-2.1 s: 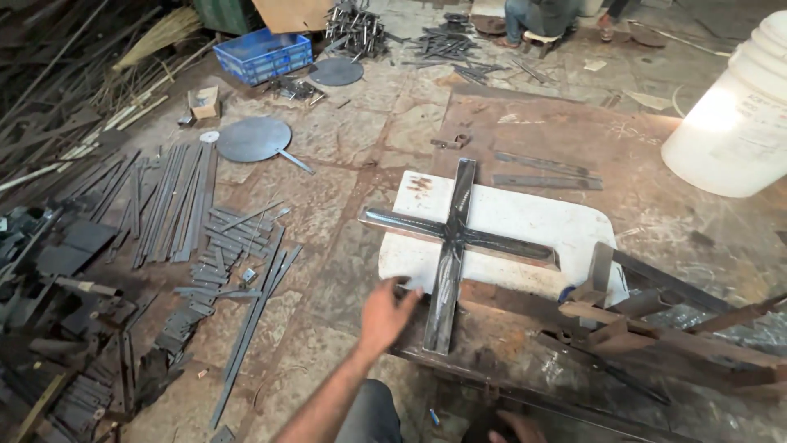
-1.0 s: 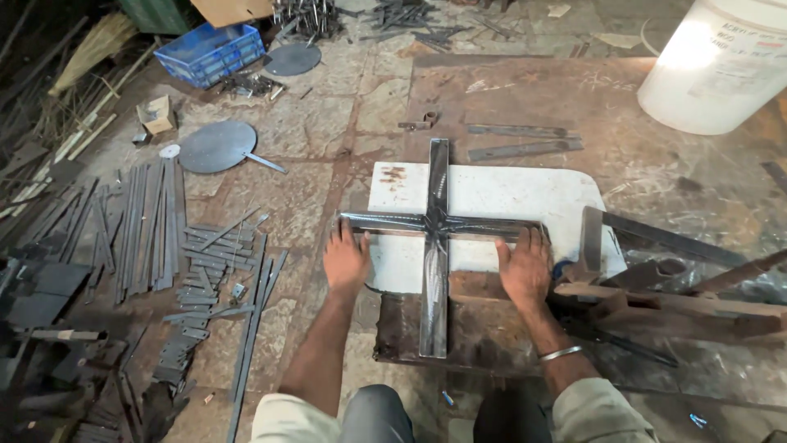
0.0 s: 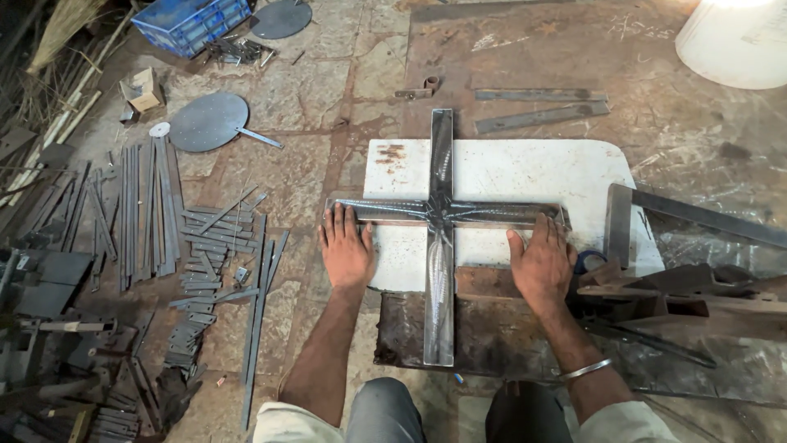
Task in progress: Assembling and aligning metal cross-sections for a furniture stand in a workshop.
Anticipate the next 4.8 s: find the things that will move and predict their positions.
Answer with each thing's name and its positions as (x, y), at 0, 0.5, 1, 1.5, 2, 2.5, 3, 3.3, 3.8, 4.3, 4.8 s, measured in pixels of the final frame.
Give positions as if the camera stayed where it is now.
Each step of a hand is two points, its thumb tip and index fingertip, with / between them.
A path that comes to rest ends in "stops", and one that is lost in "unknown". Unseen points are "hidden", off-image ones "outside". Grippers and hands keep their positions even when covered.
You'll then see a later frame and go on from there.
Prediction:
welded square-tube metal cross: (440, 212) (439, 211) (438, 208) (438, 209) (437, 210) (438, 209) (438, 202) (443, 203) (431, 179) (431, 185) (453, 223)
left hand: (367, 226)/(347, 207) (366, 225)/(346, 205) (365, 225)/(345, 205) (364, 224)/(344, 204) (365, 225)/(345, 205) (366, 225)/(346, 204) (440, 295)/(419, 288) (431, 277)/(423, 284) (423, 236)/(429, 262) (434, 228)/(462, 254) (459, 312)/(500, 330)
right hand: (511, 233)/(543, 215) (510, 231)/(542, 212) (508, 229)/(540, 209) (507, 230)/(541, 211) (506, 230)/(541, 209) (507, 229)/(542, 208) (514, 224)/(546, 204) (517, 227)/(551, 205) (519, 224)/(554, 203) (525, 221)/(554, 205) (529, 217)/(553, 204)

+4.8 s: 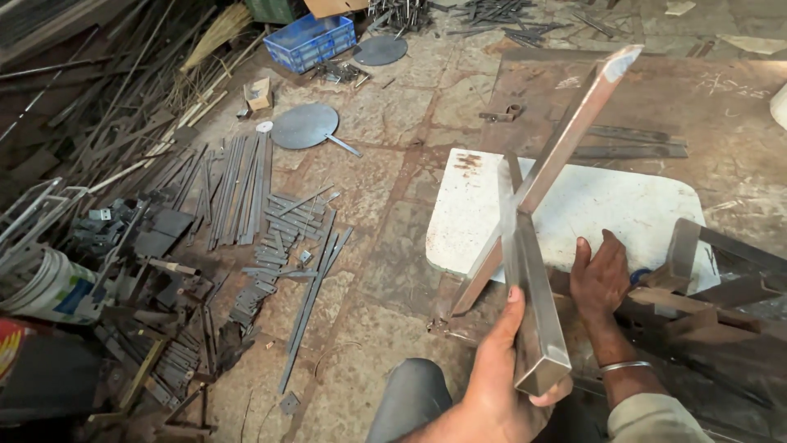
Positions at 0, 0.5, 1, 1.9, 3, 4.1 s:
welded square-tube metal cross: (513, 215) (445, 210) (418, 209) (425, 209) (413, 231) (421, 266)
left hand: (510, 291)/(546, 311) (454, 289)/(492, 312) (433, 273)/(477, 289) (430, 277)/(469, 306) (388, 340)/(406, 347) (360, 384)/(347, 327)
right hand: (580, 239)/(606, 230) (576, 241)/(598, 237) (575, 248)/(592, 245) (569, 245)/(587, 242) (514, 340)/(524, 327) outside/(647, 427)

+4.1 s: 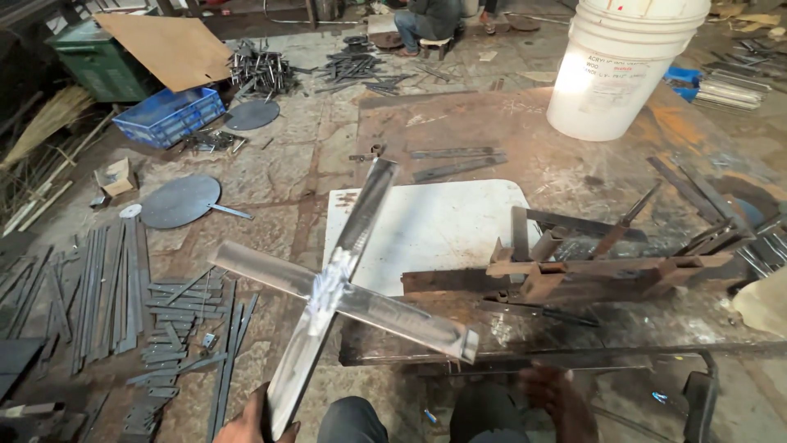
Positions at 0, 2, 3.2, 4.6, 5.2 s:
welded square-tube metal cross: (327, 290) (415, 137) (413, 143) (409, 135) (406, 133)
steel try square: (548, 219) (548, 219) (575, 228) (426, 28) (425, 15)
left hand: (290, 429)/(264, 375) (432, 183)/(411, 184) (431, 178)/(407, 186) (423, 166)/(403, 171) (421, 165)/(402, 169)

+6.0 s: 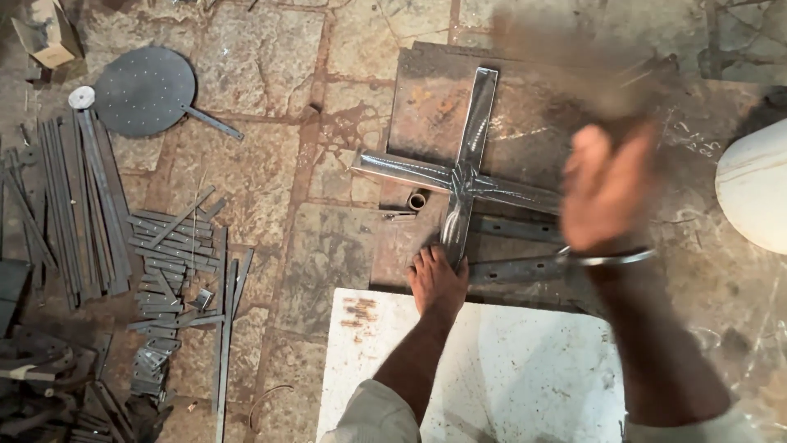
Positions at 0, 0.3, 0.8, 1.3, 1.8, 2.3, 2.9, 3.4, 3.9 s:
welded square-tube metal cross: (464, 181) (460, 183) (465, 179) (467, 163) (462, 213) hidden outside outside outside
steel try square: (609, 84) (492, 153) (521, 143) (609, 332) outside stops
left hand: (465, 261)/(435, 246) (465, 260)/(436, 249) (467, 259)/(438, 247) (471, 257)/(441, 245) (441, 360)/(416, 307) unknown
right hand: (577, 134)/(589, 136) (505, 176)/(519, 167) (526, 168)/(536, 160) (586, 322)/(613, 316) outside/(620, 398) outside outside outside outside

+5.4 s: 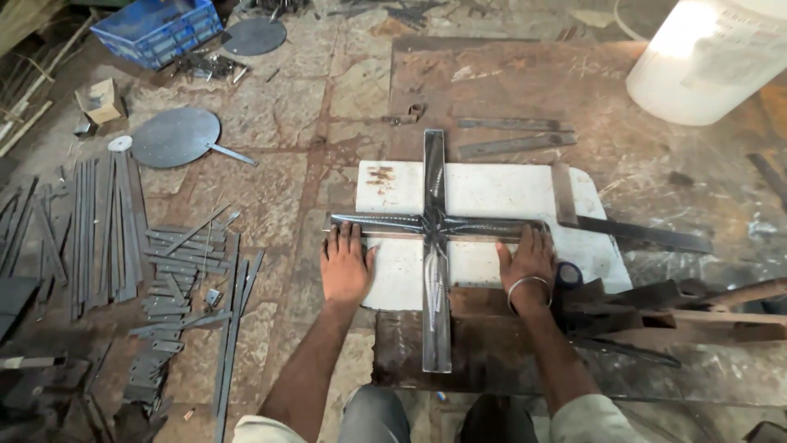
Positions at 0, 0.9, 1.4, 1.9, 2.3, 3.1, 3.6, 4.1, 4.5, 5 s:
welded square-tube metal cross: (434, 224) (433, 220) (433, 217) (431, 225) (382, 249) (426, 253) (439, 252) (438, 262) (437, 291) (438, 290)
left hand: (374, 248)/(354, 223) (372, 243)/(354, 220) (371, 241)/(353, 219) (375, 244)/(349, 218) (323, 299)/(290, 288) (410, 335)/(424, 326) (440, 330)/(447, 307) (458, 370)/(447, 321) (473, 439)/(452, 378) (462, 425)/(450, 371)
right hand: (498, 245)/(528, 226) (496, 237)/(530, 220) (497, 235)/(530, 220) (493, 248)/(520, 230) (485, 366)/(485, 342) (427, 332)/(420, 302) (477, 311)/(462, 301) (493, 326)/(475, 310) (497, 387)/(470, 369) (499, 378)/(475, 360)

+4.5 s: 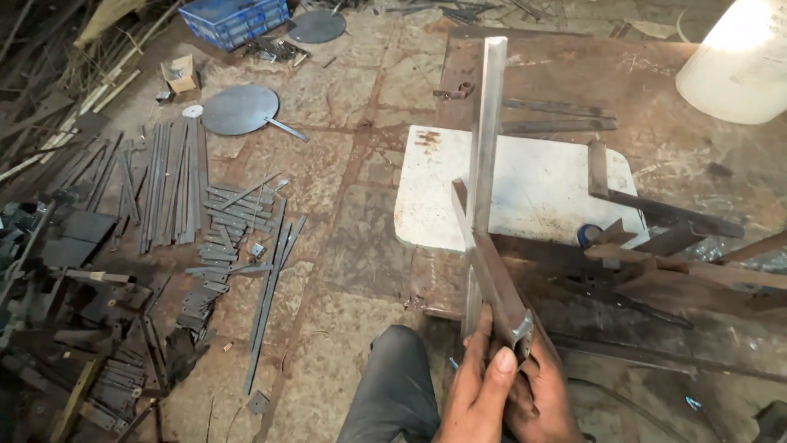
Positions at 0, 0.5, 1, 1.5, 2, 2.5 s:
left hand: (504, 357)/(484, 316) (495, 340)/(483, 307) (506, 338)/(489, 307) (503, 341)/(487, 306) (504, 339)/(487, 306) (453, 294)/(474, 302)
right hand: (525, 330)/(501, 314) (529, 319)/(507, 304) (536, 323)/(511, 305) (530, 321)/(505, 311) (528, 325)/(508, 315) (486, 319)/(469, 300)

